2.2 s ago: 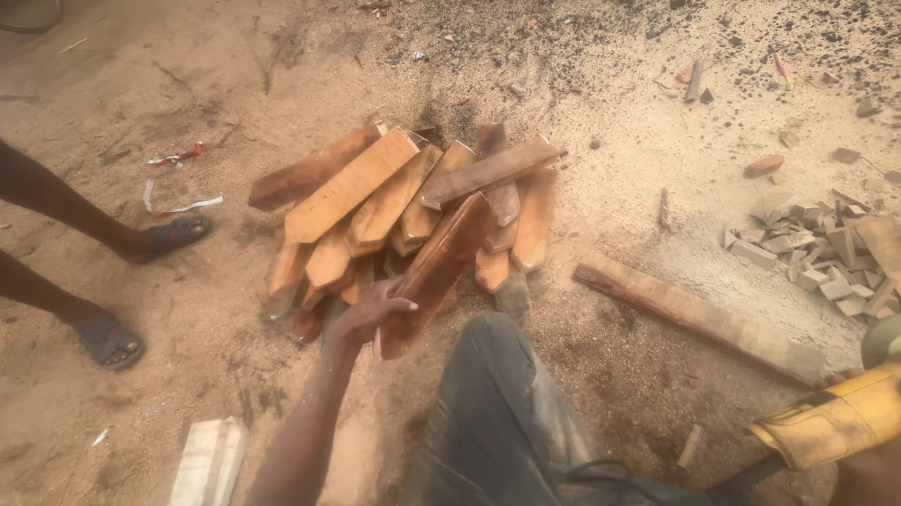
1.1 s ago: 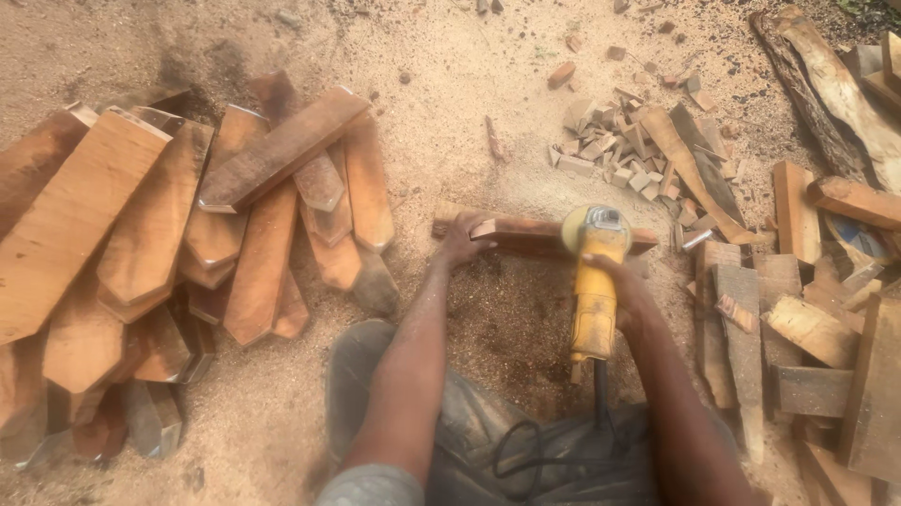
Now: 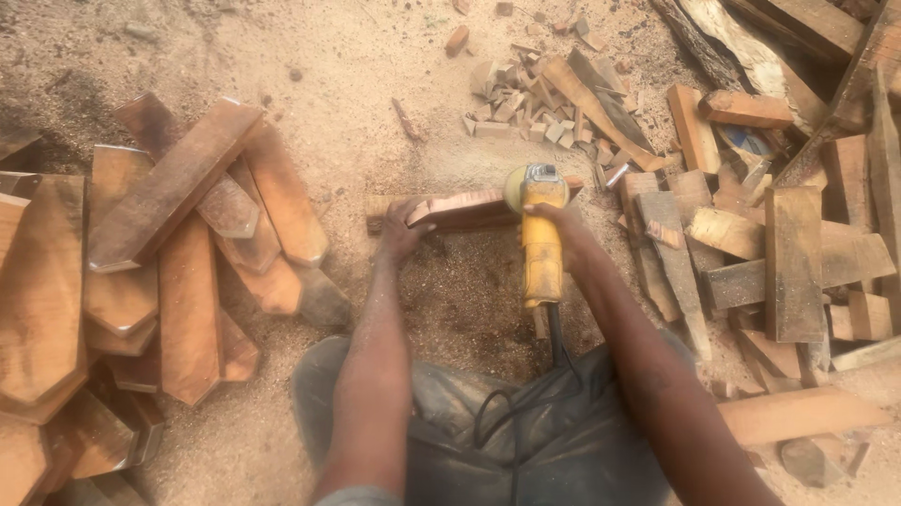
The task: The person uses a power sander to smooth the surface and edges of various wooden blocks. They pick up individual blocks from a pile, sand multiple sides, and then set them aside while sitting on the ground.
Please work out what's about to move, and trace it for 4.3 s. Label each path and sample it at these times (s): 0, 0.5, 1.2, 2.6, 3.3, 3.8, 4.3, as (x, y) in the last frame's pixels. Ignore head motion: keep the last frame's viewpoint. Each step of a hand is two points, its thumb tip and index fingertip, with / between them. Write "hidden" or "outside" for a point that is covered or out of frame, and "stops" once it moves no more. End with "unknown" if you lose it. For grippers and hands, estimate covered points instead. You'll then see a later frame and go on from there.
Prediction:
yellow power sander: (541, 233) (604, 217) (503, 240) (587, 211) (501, 250) (542, 226) (542, 224)
pointed wooden block: (486, 207) (495, 198) (509, 200) (473, 207) (456, 233) (462, 226) (463, 224)
left hand: (435, 228)/(429, 201) (433, 226)/(424, 197) (437, 232)/(429, 204) (419, 252)/(416, 229) (391, 231)/(402, 264) stops
right hand: (526, 211)/(528, 210) (600, 191)/(596, 193) (485, 220)/(484, 222) (578, 184)/(579, 185) (483, 240)/(485, 242) (526, 207)/(527, 207) (525, 205)/(523, 210)

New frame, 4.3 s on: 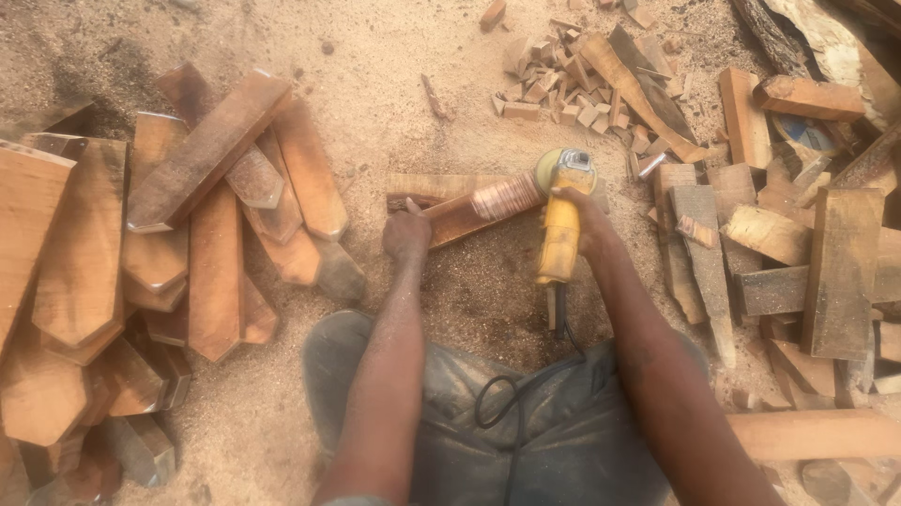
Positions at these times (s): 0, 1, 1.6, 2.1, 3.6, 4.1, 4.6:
yellow power sander: (563, 216) (527, 245) (527, 243) (581, 215) (579, 213) (542, 221) (551, 230)
pointed wooden block: (483, 208) (482, 207) (479, 208) (489, 192) (502, 192) stops
left hand: (412, 201)/(416, 235) (415, 197)/(420, 227) (411, 197)/(417, 227) (407, 195)/(416, 223) (467, 239)/(453, 179) stops
right hand: (547, 196)/(545, 200) (510, 232)/(510, 231) (509, 222)/(510, 224) (573, 189)/(569, 198) (571, 186)/(573, 190) (522, 200)/(520, 205) (538, 209)/(539, 213)

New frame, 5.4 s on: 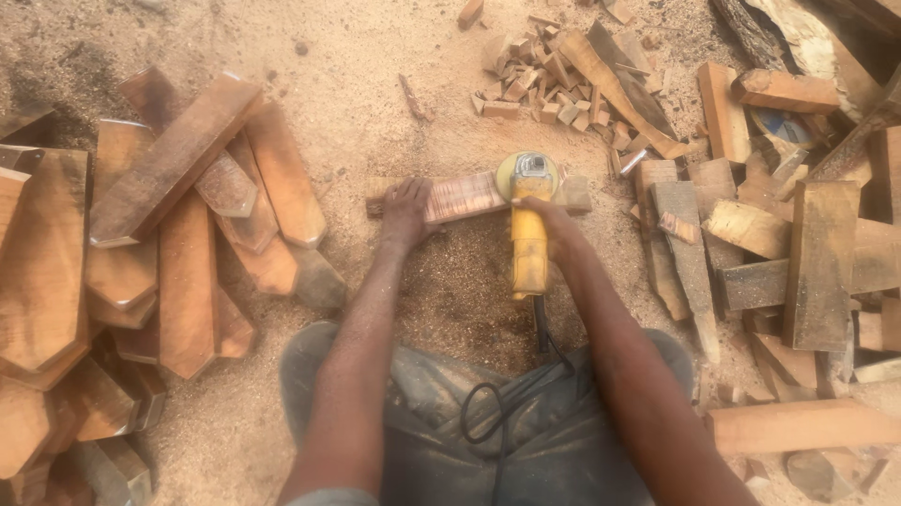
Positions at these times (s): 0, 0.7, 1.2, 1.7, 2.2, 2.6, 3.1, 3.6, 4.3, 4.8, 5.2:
yellow power sander: (529, 225) (548, 229) (591, 209) (618, 183) (531, 219) (512, 225) (505, 223) (521, 224) (535, 232) (507, 235) (538, 214)
pointed wooden block: (476, 194) (482, 191) (477, 182) (474, 197) (469, 209) (462, 213) (460, 209) (460, 204) (469, 205) (464, 214) (466, 202)
left hand: (447, 236)/(429, 180) (447, 233)/(428, 178) (431, 209)/(430, 187) (426, 208)/(420, 213) (397, 204)/(403, 234) (400, 205)/(405, 236) (398, 204)/(405, 235) (398, 201)/(406, 227) (404, 202)/(411, 226) (405, 208)/(414, 233) (395, 200)/(404, 228)
right hand: (514, 203)/(514, 206) (535, 205)/(535, 207) (600, 176)/(591, 183) (617, 158)/(613, 156) (514, 203)/(520, 201) (492, 212)/(498, 209) (486, 208)/(490, 207) (504, 210)/(507, 212) (517, 217)/(519, 216) (488, 220)/(491, 220) (524, 186)/(523, 192)

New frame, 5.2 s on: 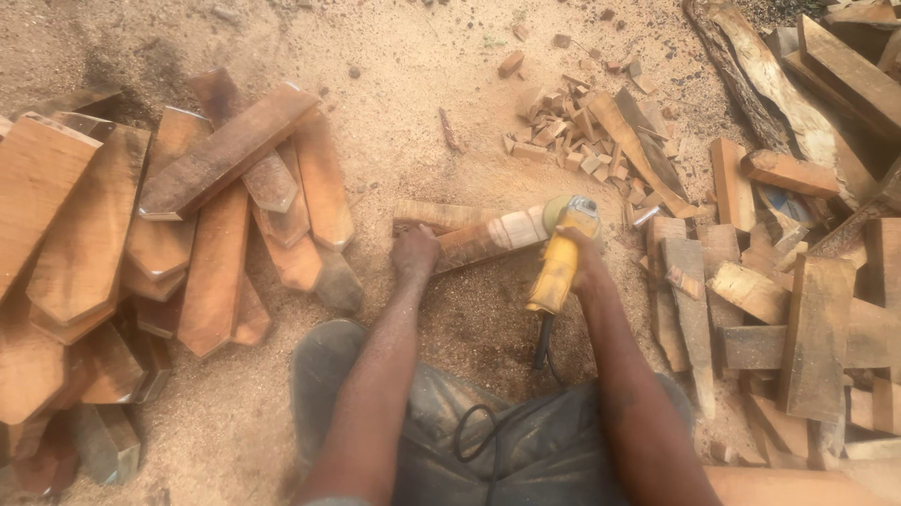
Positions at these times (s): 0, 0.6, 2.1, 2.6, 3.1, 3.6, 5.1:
yellow power sander: (562, 256) (546, 262) (581, 236) (667, 232) (682, 239) (674, 212) (557, 240)
pointed wooden block: (493, 236) (492, 236) (485, 229) (515, 231) (516, 278) (506, 261) (493, 223)
left hand: (426, 224)/(430, 252) (430, 224)/(432, 248) (429, 220)/(424, 247) (492, 250)/(507, 265) (496, 309)/(508, 241) (479, 256)/(494, 240) (462, 262)/(448, 202)
right hand: (552, 228)/(550, 234) (536, 242)/(535, 244) (580, 209)/(579, 213) (683, 203)/(675, 202) (701, 208)/(685, 205) (685, 186)/(671, 184) (550, 214)/(550, 219)

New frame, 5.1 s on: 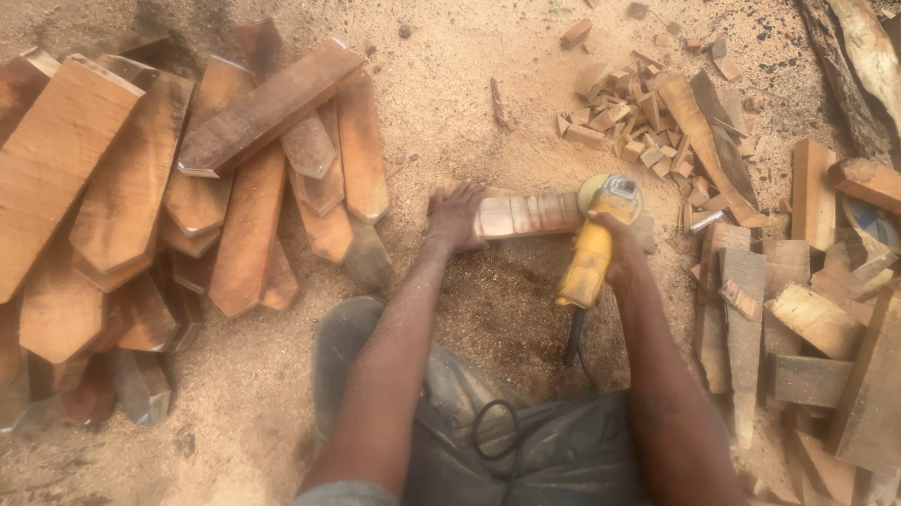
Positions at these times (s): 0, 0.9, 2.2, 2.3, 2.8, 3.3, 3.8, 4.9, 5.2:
yellow power sander: (594, 242) (550, 254) (543, 261) (526, 263) (565, 244) (602, 244) (586, 257) (530, 261) (521, 257)
left hand: (491, 251)/(484, 187) (496, 243)/(481, 183) (497, 247)/(481, 181) (493, 246)/(480, 181) (492, 246)/(473, 180) (485, 243)/(475, 178) (484, 239)/(476, 174) (450, 202)/(454, 208) (449, 202)/(455, 210)
right hand: (590, 214)/(590, 219) (538, 235)/(541, 238) (531, 243)/(532, 246) (510, 249)/(513, 246) (555, 219)/(555, 223) (602, 213)/(598, 220) (576, 231)/(577, 231) (512, 250)/(516, 248) (502, 245)/(507, 245)

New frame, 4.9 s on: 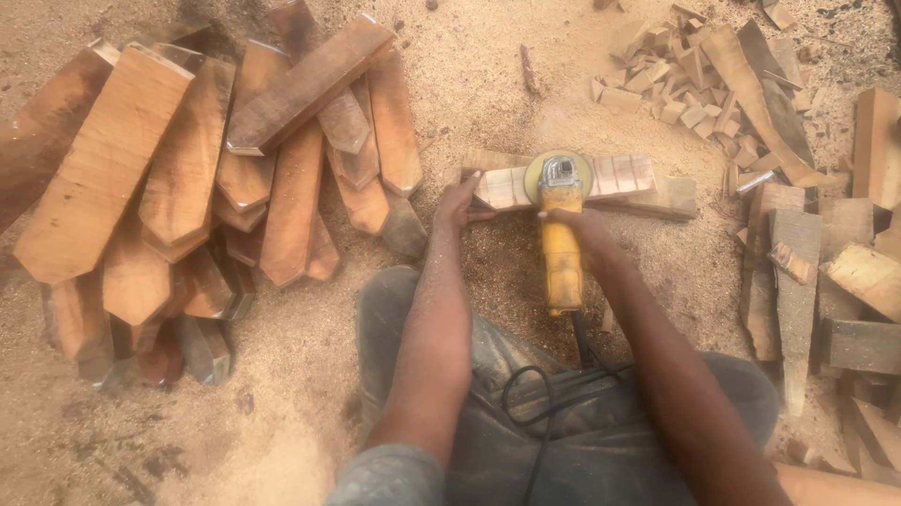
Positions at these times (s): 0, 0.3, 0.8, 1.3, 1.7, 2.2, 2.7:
yellow power sander: (560, 231) (551, 226) (569, 210) (556, 199) (620, 204) (714, 213) (730, 238)
pointed wooden block: (563, 181) (569, 179) (553, 179) (529, 179) (547, 176) (575, 176) (594, 187)
left hand: (481, 173)/(485, 179) (480, 173)/(486, 181) (460, 165)/(483, 171) (465, 167)/(478, 179) (470, 166)/(480, 175) (485, 169)/(495, 155) (509, 185)/(507, 166)
right hand: (543, 218)/(547, 218) (532, 214)/(537, 215) (555, 186)/(561, 189) (545, 172)/(546, 181) (619, 170)/(617, 179) (725, 177)/(723, 179) (744, 208)/(729, 205)

